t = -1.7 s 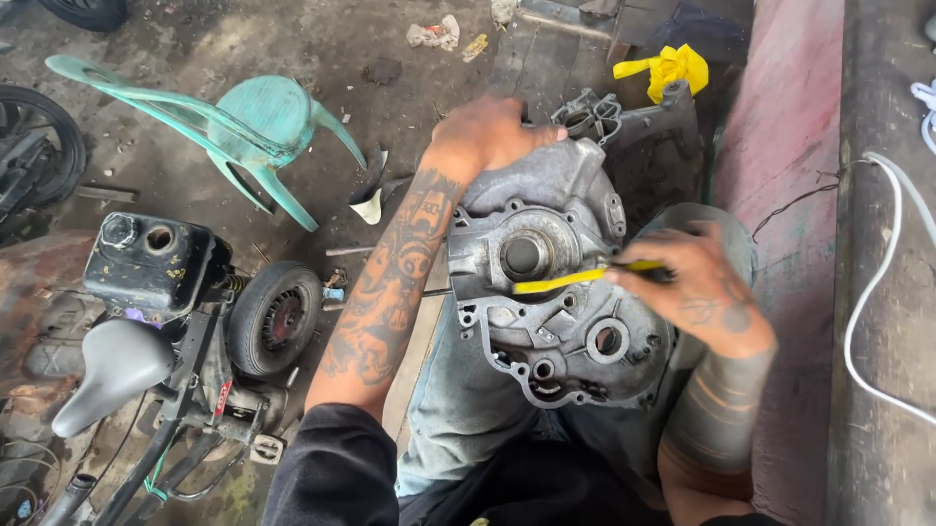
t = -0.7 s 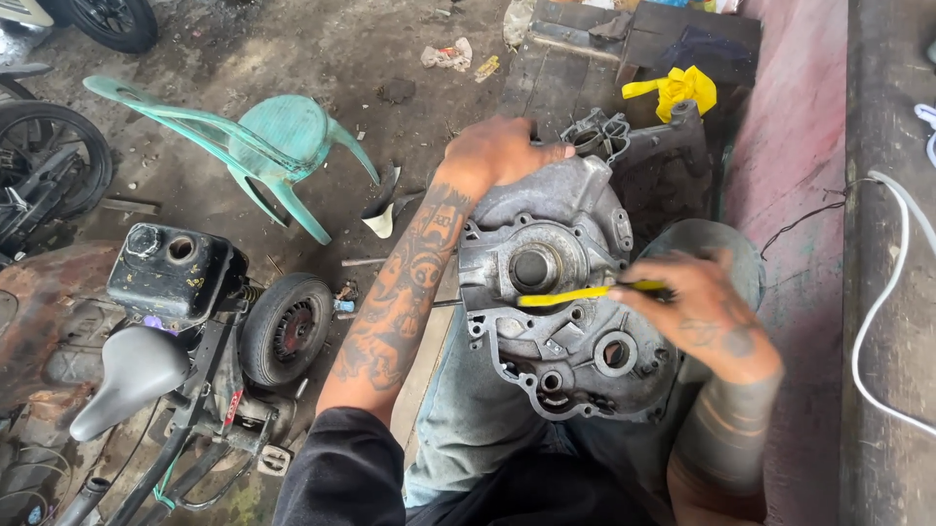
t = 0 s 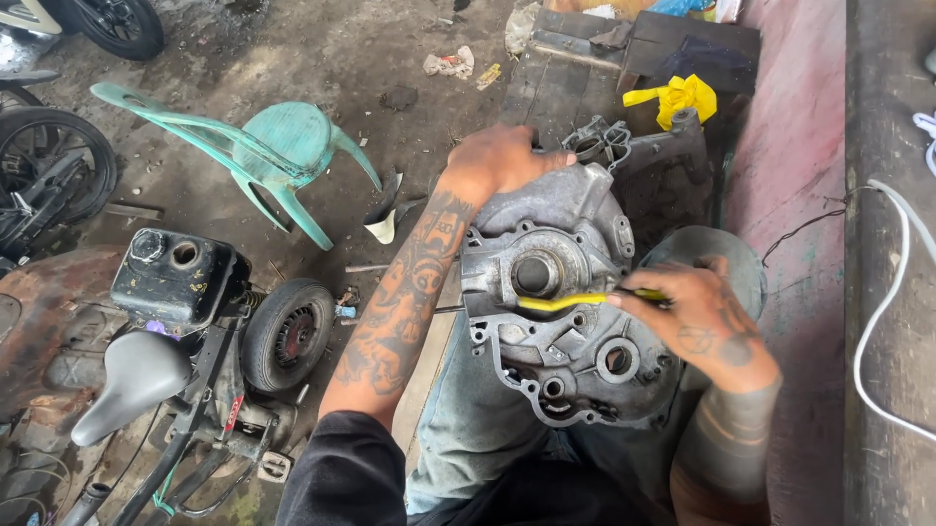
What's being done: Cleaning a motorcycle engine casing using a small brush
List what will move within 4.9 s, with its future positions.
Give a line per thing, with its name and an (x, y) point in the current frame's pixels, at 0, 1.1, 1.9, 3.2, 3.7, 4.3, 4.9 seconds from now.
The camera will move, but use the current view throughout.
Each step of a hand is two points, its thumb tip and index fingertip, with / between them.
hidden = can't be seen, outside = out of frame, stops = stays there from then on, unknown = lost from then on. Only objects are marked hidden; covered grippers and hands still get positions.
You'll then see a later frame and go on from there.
yellow-handled small brush: (588, 298) (598, 298) (544, 313) (534, 287) (574, 259) (578, 255) (566, 265)
long metal stud rod: (446, 310) (446, 310) (446, 310) (407, 315) stops
left hand: (576, 157)/(528, 154) (574, 161)/(527, 156) (570, 162)/(523, 156) (351, 284)/(354, 252) (349, 283)/(348, 252) (341, 330)/(348, 313) (332, 321)/(345, 328)
right hand: (619, 301)/(621, 305) (620, 307)/(628, 296) (574, 327)/(581, 318) (566, 285)/(564, 270) (598, 264)/(593, 254) (601, 268)/(594, 260) (594, 276)/(587, 266)

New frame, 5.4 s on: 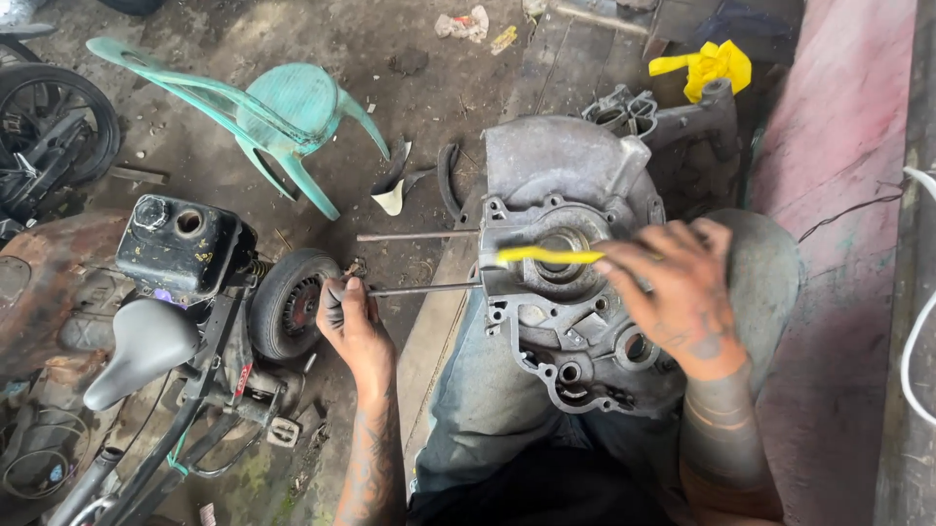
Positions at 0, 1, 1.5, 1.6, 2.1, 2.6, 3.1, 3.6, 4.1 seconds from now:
yellow-handled small brush: (567, 256) (564, 266) (610, 239) (597, 248) (591, 259) (602, 246) (583, 257) (566, 265) (588, 258)
left hand: (351, 285)/(357, 305) (360, 289)/(367, 301) (350, 284)/(366, 309) (350, 279)/(366, 314) (373, 290)/(373, 286) (365, 290)/(366, 300) (352, 280)/(354, 316) (364, 293)/(362, 304) (357, 299)/(359, 294)
right hand: (607, 262)/(602, 242) (604, 264)/(598, 246) (632, 257)/(630, 237) (626, 261)/(625, 242) (625, 267)/(623, 248) (631, 260)/(630, 241) (610, 268)/(605, 249) (604, 274)/(598, 254) (616, 269)/(612, 252)

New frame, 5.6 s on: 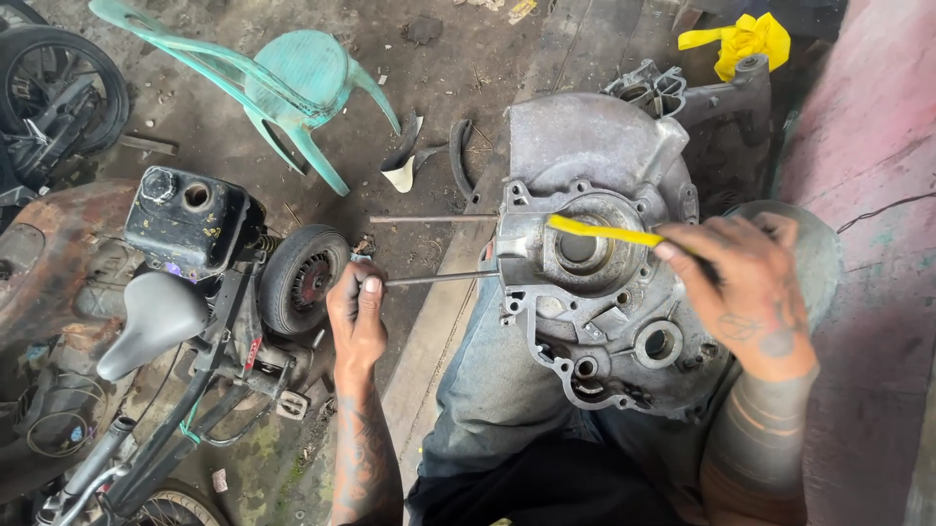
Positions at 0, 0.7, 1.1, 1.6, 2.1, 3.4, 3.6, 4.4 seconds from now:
yellow-handled small brush: (626, 235) (603, 251) (580, 258) (602, 241) (604, 246) (659, 230) (622, 269) (617, 300)
long metal stud rod: (436, 278) (441, 274) (439, 267) (439, 274) (438, 271) (499, 283) (517, 288) (528, 281)
left hand: (377, 280)/(382, 288) (386, 281)/(385, 282) (378, 271)/(376, 268) (355, 285)/(373, 288) (370, 277)/(372, 280) (483, 318)/(499, 306) (496, 322)/(515, 320) (502, 318)/(522, 332)
right hand: (655, 253)/(654, 233) (641, 265)/(636, 245) (616, 273)/(611, 255) (633, 260)/(630, 240) (641, 263)/(636, 245) (664, 261)/(674, 236) (640, 279)/(655, 258) (662, 290)/(676, 263)

